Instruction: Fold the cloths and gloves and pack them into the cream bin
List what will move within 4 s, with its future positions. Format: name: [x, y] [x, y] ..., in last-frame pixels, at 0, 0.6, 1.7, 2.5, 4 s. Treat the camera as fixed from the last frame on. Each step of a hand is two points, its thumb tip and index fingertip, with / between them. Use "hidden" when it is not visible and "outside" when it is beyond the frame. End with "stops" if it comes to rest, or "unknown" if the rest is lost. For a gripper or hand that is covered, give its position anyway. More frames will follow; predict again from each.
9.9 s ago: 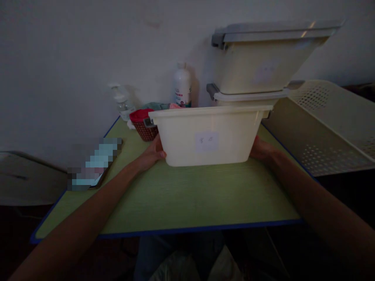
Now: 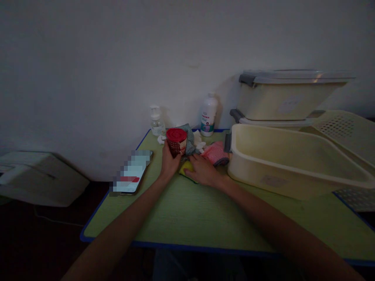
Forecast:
yellow sponge: [187, 168] [200, 152] stops
pink cloth with checkered trim: [216, 154] [215, 155] [211, 170] [216, 175] [202, 180]
grey-green cloth: [189, 137] [191, 140] [199, 134] stops
right hand: [183, 169]/[188, 162] [199, 168]/[194, 160] [205, 205]/[202, 204] [228, 182]/[236, 195] [211, 199]/[203, 194]

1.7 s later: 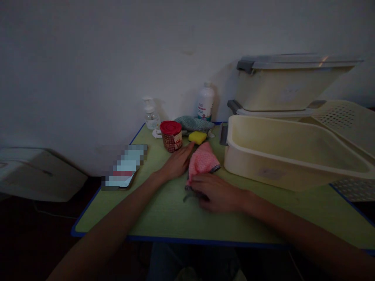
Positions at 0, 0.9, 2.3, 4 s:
pink cloth with checkered trim: [202, 162] [206, 167] [190, 172] [202, 159]
left hand: [190, 159]/[196, 143] [185, 154]/[186, 156] [190, 161]/[183, 167] [155, 127]/[155, 131]
right hand: [200, 198]/[197, 197] [223, 175]/[231, 187] [205, 192]/[197, 187] unknown

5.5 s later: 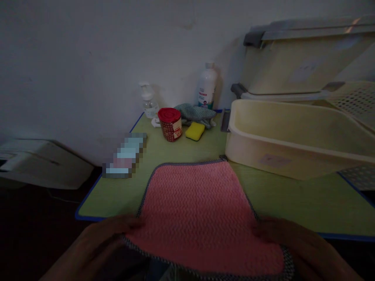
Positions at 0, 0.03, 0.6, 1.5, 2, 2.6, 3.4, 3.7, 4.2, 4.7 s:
pink cloth with checkered trim: [199, 215] [199, 212] [199, 196] stops
left hand: [121, 236]/[134, 224] [121, 235]/[133, 221] [153, 182]/[147, 193] [156, 174]/[153, 178] [155, 176]/[153, 180] [158, 169]/[154, 163] [181, 197]/[181, 169] [180, 197]/[180, 170] [179, 196]/[178, 169] [177, 196]/[176, 170]
right hand: [283, 249]/[260, 232] [282, 244]/[260, 229] [245, 185]/[241, 183] [250, 189]/[247, 193] [253, 191]/[245, 192] [253, 186]/[244, 179] [210, 203]/[219, 176] [218, 205]/[228, 177] [214, 204]/[226, 177] [243, 214]/[244, 197]

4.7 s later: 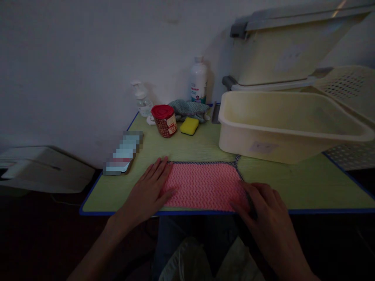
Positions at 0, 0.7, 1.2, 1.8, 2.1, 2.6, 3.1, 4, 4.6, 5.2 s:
pink cloth with checkered trim: [196, 186] [196, 188] [194, 187] [193, 187] [194, 187] [193, 187] [195, 187] [179, 166] [187, 156] [182, 159]
left hand: [175, 188]/[172, 164] [161, 191]/[161, 165] [157, 183]/[159, 165] [159, 165]/[159, 166] [160, 165]/[159, 166] [159, 162]/[159, 165] [161, 166]/[167, 167] [156, 177]/[153, 161] [181, 170]/[170, 156] [171, 179]/[171, 162]
right hand: [236, 198]/[237, 184] [252, 215]/[239, 208] [245, 206]/[240, 199] [244, 206]/[239, 201] [243, 206]/[238, 200] [244, 205]/[238, 199] [245, 205]/[238, 199] [212, 160]/[208, 165] [207, 138]/[202, 140] [179, 174]/[170, 170]

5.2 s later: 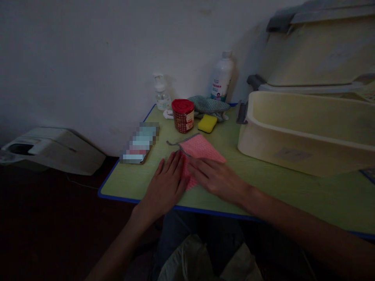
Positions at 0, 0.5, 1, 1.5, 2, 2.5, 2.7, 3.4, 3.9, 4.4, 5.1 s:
pink cloth with checkered trim: [200, 156] [196, 158] [193, 159] [193, 159] [193, 159] [191, 160] [197, 162] [196, 165] stops
left hand: [186, 175]/[186, 158] [183, 181]/[186, 162] [181, 183]/[185, 165] [177, 182]/[174, 158] [168, 174]/[173, 162] [163, 166]/[169, 159] [188, 157]/[195, 153] [209, 175]/[212, 151] [209, 174]/[208, 147] stops
right hand: [197, 171]/[187, 166] [193, 176]/[188, 175] [189, 184]/[181, 181] [187, 184]/[186, 184] [188, 185]/[186, 186] [200, 177]/[192, 177] [218, 153]/[206, 154] [216, 161]/[212, 164] [221, 167]/[218, 169] [217, 165]/[218, 166] [220, 161]/[217, 161]

